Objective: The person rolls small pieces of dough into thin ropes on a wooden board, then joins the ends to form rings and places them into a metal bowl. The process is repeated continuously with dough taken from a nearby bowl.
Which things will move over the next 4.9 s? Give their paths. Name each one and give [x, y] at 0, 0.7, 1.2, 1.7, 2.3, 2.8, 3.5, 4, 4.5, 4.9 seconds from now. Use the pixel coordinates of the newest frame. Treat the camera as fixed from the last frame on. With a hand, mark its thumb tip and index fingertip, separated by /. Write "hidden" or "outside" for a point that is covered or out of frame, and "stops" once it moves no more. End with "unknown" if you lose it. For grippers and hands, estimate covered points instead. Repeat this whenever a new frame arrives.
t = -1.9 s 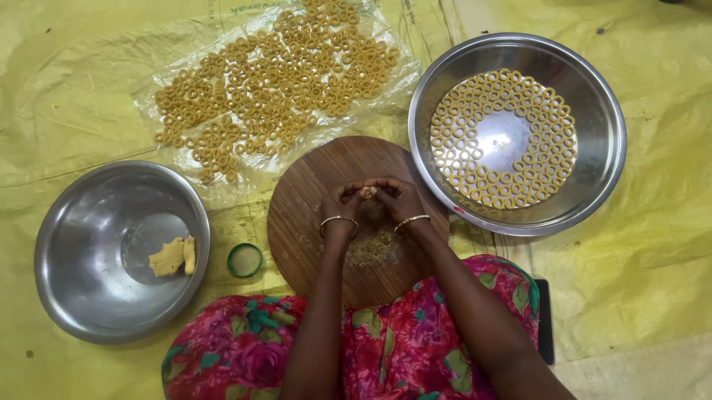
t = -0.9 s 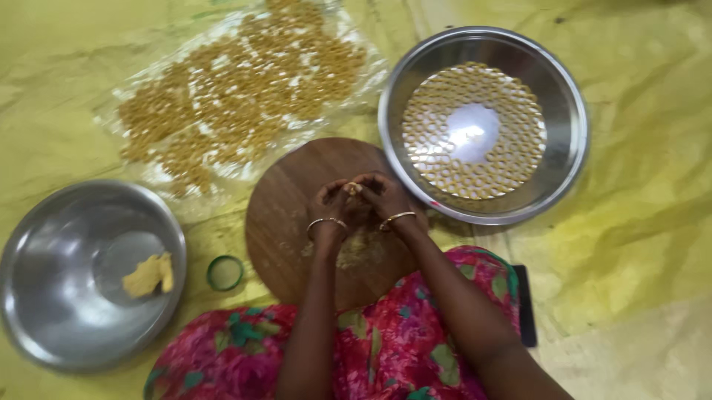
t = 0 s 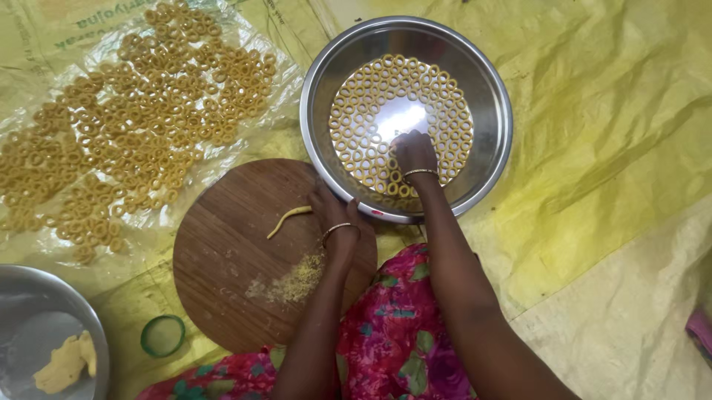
thin yellow dough rope: [287, 214] [287, 214] [287, 214] [287, 214] [301, 223] [275, 242] [228, 299] [234, 276] [229, 272] [230, 267]
left hand: [358, 201]/[321, 176] [362, 202]/[324, 176] [362, 202]/[327, 175] [362, 202]/[327, 177] [281, 223]/[280, 216] [272, 238]/[268, 235] [220, 290]/[216, 277] [230, 300]/[217, 284] [237, 301]/[215, 282] [238, 298]/[215, 282]
right hand: [399, 144]/[397, 147] [409, 145]/[404, 146] [409, 143]/[404, 146] [408, 146]/[407, 143] [344, 183]/[339, 178] [311, 226]/[308, 217] [280, 280]/[265, 254] [259, 274]/[252, 240] [253, 261]/[247, 227] [254, 254]/[247, 219]

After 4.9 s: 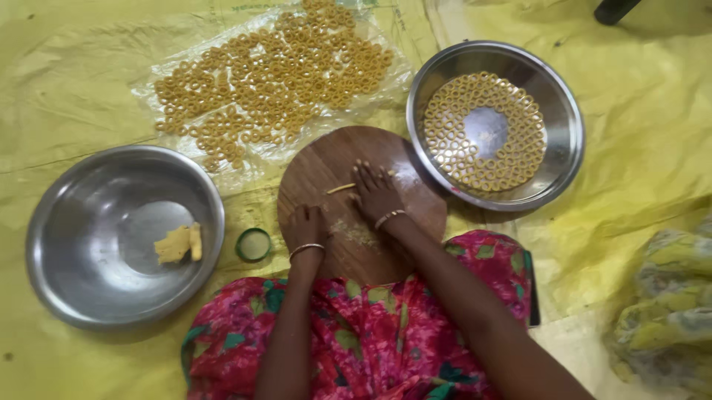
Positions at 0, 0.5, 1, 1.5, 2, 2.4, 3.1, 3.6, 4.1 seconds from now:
thin yellow dough rope: [359, 183] [379, 189] [368, 190] [371, 189] [371, 191] [370, 192] [366, 186] [361, 182] [362, 192]
left hand: [328, 232]/[317, 211] [370, 223]/[351, 197] [382, 212]/[355, 182] [377, 211]/[356, 186] [380, 220]/[357, 188] [374, 228]/[345, 190] [340, 255]/[305, 211] [333, 249]/[305, 212] [317, 227]/[300, 207]
right hand: [350, 197]/[354, 167] [414, 193]/[413, 171] [385, 206]/[391, 179] [384, 207]/[390, 180] [384, 209]/[391, 182] [386, 205]/[391, 179] [353, 211]/[352, 182] [344, 206]/[343, 178] [357, 219]/[357, 190]

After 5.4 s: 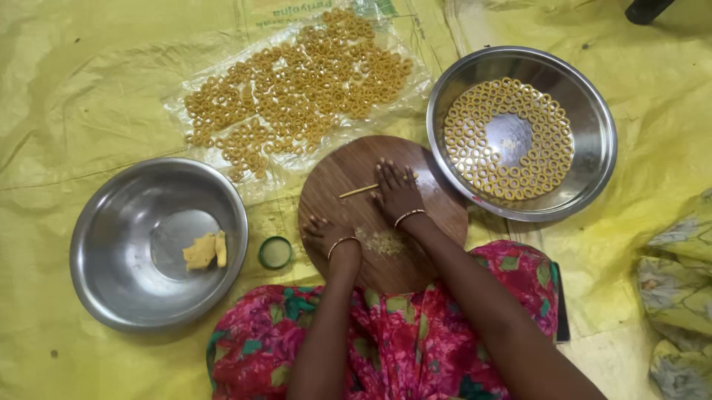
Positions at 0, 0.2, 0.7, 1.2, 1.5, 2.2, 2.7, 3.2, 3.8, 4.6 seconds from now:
thin yellow dough rope: [376, 186] [383, 195] [379, 190] [380, 189] [382, 194] [389, 192] [390, 195] [379, 193] [380, 187] [384, 185]
left hand: [344, 214]/[320, 214] [343, 220]/[322, 214] [341, 226]/[320, 212] [342, 219]/[317, 214] [344, 236]/[321, 219] [343, 224]/[328, 209] [355, 208]/[352, 200] [353, 216]/[352, 215] [356, 211]/[358, 214] [369, 207]/[368, 203]
right hand: [373, 193]/[378, 165] [384, 219]/[387, 190] [381, 206]/[388, 177] [382, 200]/[388, 173] [389, 211]/[395, 182] [430, 191]/[425, 178] [423, 189]/[419, 185] [400, 175]/[397, 165] [363, 227]/[361, 214] [392, 206]/[391, 202]

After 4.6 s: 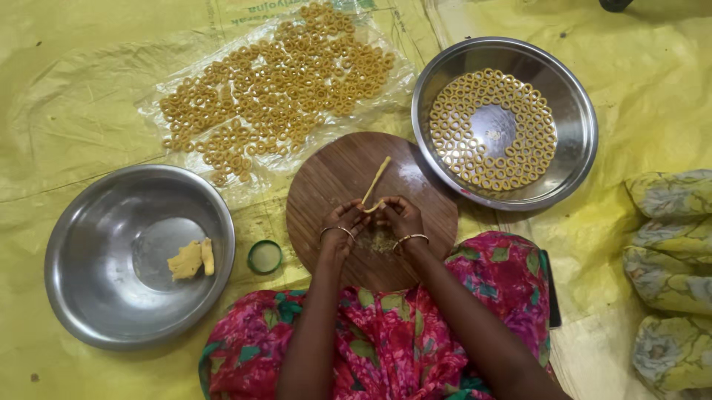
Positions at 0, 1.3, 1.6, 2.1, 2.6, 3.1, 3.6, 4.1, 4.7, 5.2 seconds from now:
thin yellow dough rope: [374, 184] [383, 178] [383, 178] [372, 193] [368, 188] [361, 204] [360, 205] [345, 207] [349, 208] [384, 198]
small yellow dough ring: hidden hidden hidden [341, 210] [339, 212] [339, 212] [354, 210] [354, 209] [356, 213] [354, 207]
left hand: [360, 207]/[358, 203] [361, 208]/[357, 203] [363, 208]/[357, 205] [337, 203]/[337, 200] [334, 207]/[332, 201] [332, 208]/[330, 201] [345, 208]/[347, 205] [345, 213]/[344, 201] stops
right hand: [383, 205]/[382, 201] [372, 211]/[362, 204] [367, 213]/[364, 206] [368, 200]/[361, 193] [386, 177]/[386, 172] [377, 197]/[372, 184] [358, 207]/[358, 202] [358, 207]/[354, 203] [361, 206]/[357, 202] [366, 202]/[359, 201]

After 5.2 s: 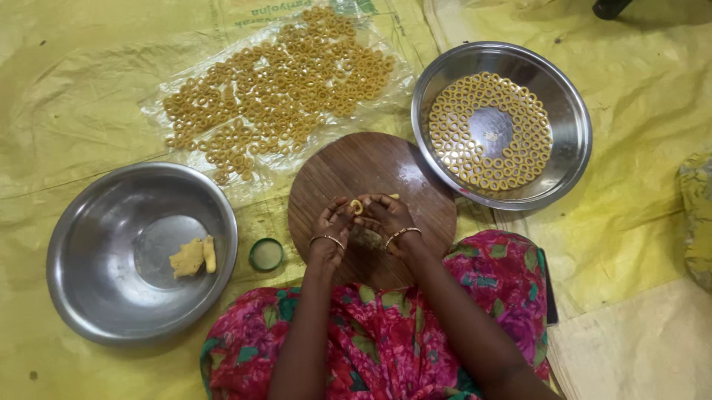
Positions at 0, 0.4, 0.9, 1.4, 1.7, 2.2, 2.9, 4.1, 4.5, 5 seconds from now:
steel bowl of dough rings: [502, 126] [507, 126] [496, 131] [504, 143] stops
thin yellow dough rope: [386, 198] [369, 199] stops
small yellow dough ring: [356, 207] [367, 216] [377, 216] [391, 200] [407, 183] [409, 179] [479, 168] stops
left hand: [350, 211]/[345, 199] [365, 215]/[360, 207] [376, 214]/[373, 207] [391, 203]/[386, 193] [402, 184]/[386, 175] [407, 177]/[388, 168] [410, 200]/[407, 201] stops
right hand: [368, 201]/[361, 200] [441, 193]/[439, 183] [456, 198]/[459, 190] [426, 174]/[430, 170] [424, 173]/[413, 175] [416, 177]/[413, 176] [485, 161]/[481, 167] [479, 165]/[480, 169] [487, 165]/[488, 167] [486, 164]/[482, 165]

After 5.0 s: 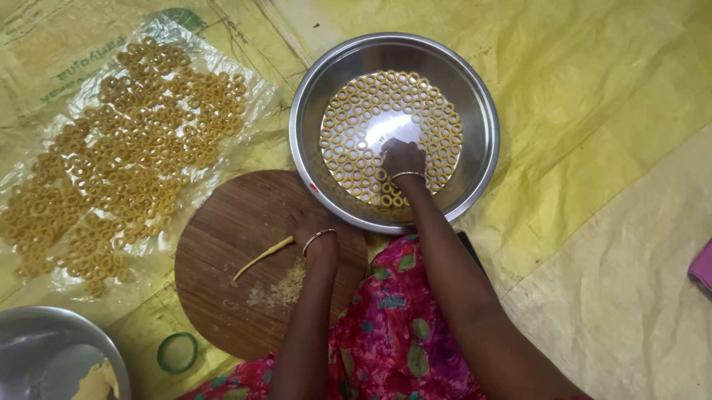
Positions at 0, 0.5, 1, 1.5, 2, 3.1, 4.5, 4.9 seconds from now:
thin yellow dough rope: [263, 254] [263, 254] [263, 254] [257, 248] [252, 248] [252, 233] [263, 242] [259, 236]
left hand: [315, 218]/[312, 218] [317, 221]/[313, 220] [317, 217]/[312, 210] [225, 285]/[228, 283] [198, 305]/[192, 300] [186, 306]/[183, 301] [202, 296]/[202, 291] [201, 296]/[201, 291]
right hand: [388, 151]/[385, 153] [397, 142]/[396, 141] [381, 155]/[378, 152] [294, 244]/[285, 237] [271, 259]/[258, 247] [239, 270]/[226, 237] [260, 284]/[254, 248] [253, 271]/[246, 236]

